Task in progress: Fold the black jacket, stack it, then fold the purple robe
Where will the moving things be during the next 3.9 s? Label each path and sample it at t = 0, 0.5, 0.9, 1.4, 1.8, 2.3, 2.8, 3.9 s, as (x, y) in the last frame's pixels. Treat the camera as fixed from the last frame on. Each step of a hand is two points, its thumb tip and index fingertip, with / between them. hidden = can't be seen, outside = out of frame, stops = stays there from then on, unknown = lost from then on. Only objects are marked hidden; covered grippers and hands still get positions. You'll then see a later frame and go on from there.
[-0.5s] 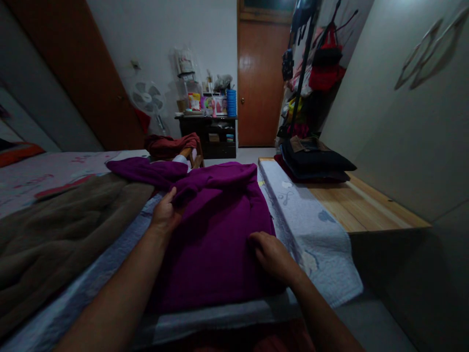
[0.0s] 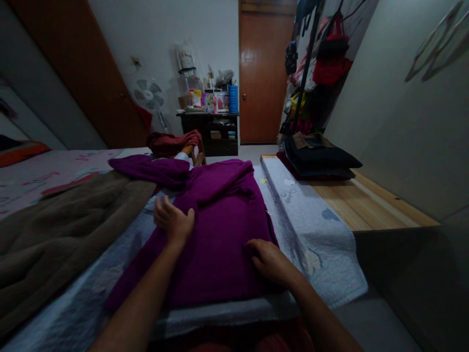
right hand: (256, 258)/(245, 250) (261, 253)/(248, 242) (250, 266)/(243, 251) (270, 238)/(264, 226) (254, 254)/(256, 234) (276, 263)/(274, 259) (279, 285)/(272, 260) (269, 251)/(269, 247)

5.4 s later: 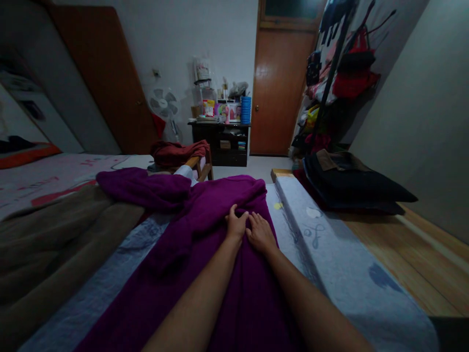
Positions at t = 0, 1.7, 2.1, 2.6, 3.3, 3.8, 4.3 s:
purple robe: (208, 253) (209, 234) stops
left hand: (246, 213)/(237, 205) (250, 220)/(255, 213) (254, 221)/(257, 214) (254, 222)/(256, 214) (252, 218)/(246, 216) stops
right hand: (247, 230)/(248, 216) (261, 186)/(256, 185) (261, 179)/(264, 178) (261, 185)/(262, 184) (247, 193)/(252, 187) (247, 193)/(252, 187) (264, 191)/(263, 186)

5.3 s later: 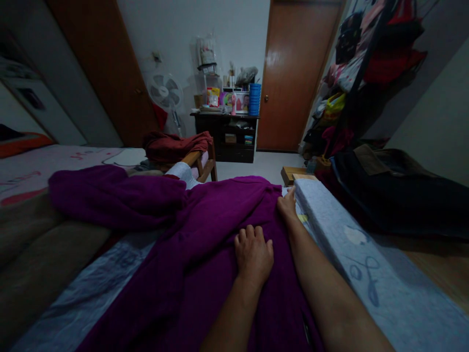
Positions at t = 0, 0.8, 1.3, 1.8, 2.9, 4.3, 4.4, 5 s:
right hand: (281, 198)/(286, 185) (265, 199)/(270, 189) (279, 189)/(280, 195) (277, 185)/(279, 185) (274, 190)/(272, 188) (281, 185)/(278, 185) (284, 185)/(281, 185) (287, 184)/(283, 188)

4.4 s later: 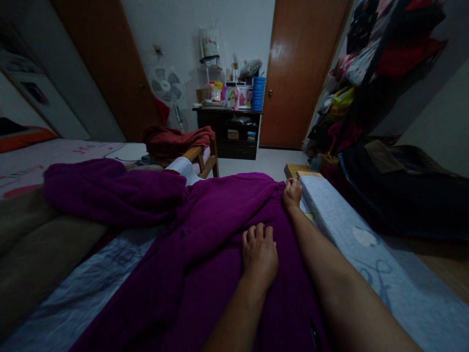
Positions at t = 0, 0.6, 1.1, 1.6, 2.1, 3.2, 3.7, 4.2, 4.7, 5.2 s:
purple robe: (210, 257) (209, 257) (210, 257) (210, 257) (210, 258) (211, 259) (207, 262) (209, 266) (209, 270) (207, 279)
left hand: (274, 243)/(272, 230) (274, 242)/(272, 230) (274, 242)/(272, 230) (274, 243)/(273, 230) (274, 243)/(272, 230) (275, 243)/(272, 233) (265, 232)/(270, 228) (253, 233)/(258, 228) (255, 235)/(258, 228) (252, 253)/(258, 235)
right hand: (289, 183)/(285, 182) (292, 182)/(287, 186) (294, 183)/(291, 185) (293, 187)/(291, 183) (289, 190)/(292, 178) (276, 189)/(275, 188) (272, 199)/(270, 192) (273, 232)/(269, 220) (268, 236)/(268, 222) (269, 236)/(270, 223)

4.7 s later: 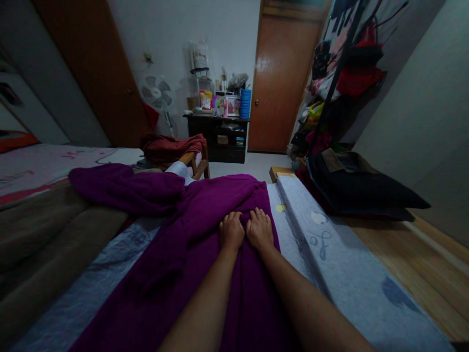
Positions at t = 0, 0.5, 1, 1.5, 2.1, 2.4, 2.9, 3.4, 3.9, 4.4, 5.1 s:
purple robe: (204, 248) (203, 253) (199, 268) (194, 274) (195, 272) (197, 272) (195, 275) (198, 265) (198, 262) (198, 259) (203, 253)
left hand: (239, 220)/(242, 216) (237, 232)/(241, 220) (153, 280)/(175, 248) (120, 248)/(108, 229) (142, 260)/(142, 258) (142, 292)/(167, 252) (144, 263)/(158, 251) unknown

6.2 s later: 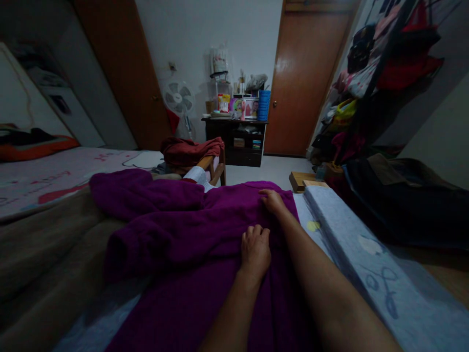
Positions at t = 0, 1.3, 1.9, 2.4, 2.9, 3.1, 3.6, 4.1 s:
left hand: (264, 241)/(269, 234) (262, 240)/(258, 229) (258, 238)/(252, 225) unknown
right hand: (263, 199)/(258, 194) (271, 198)/(270, 196) (260, 203)/(267, 196) (258, 203)/(267, 196) (273, 209)/(270, 206) (268, 230)/(270, 222) (267, 231)/(268, 223) (268, 239)/(267, 227)

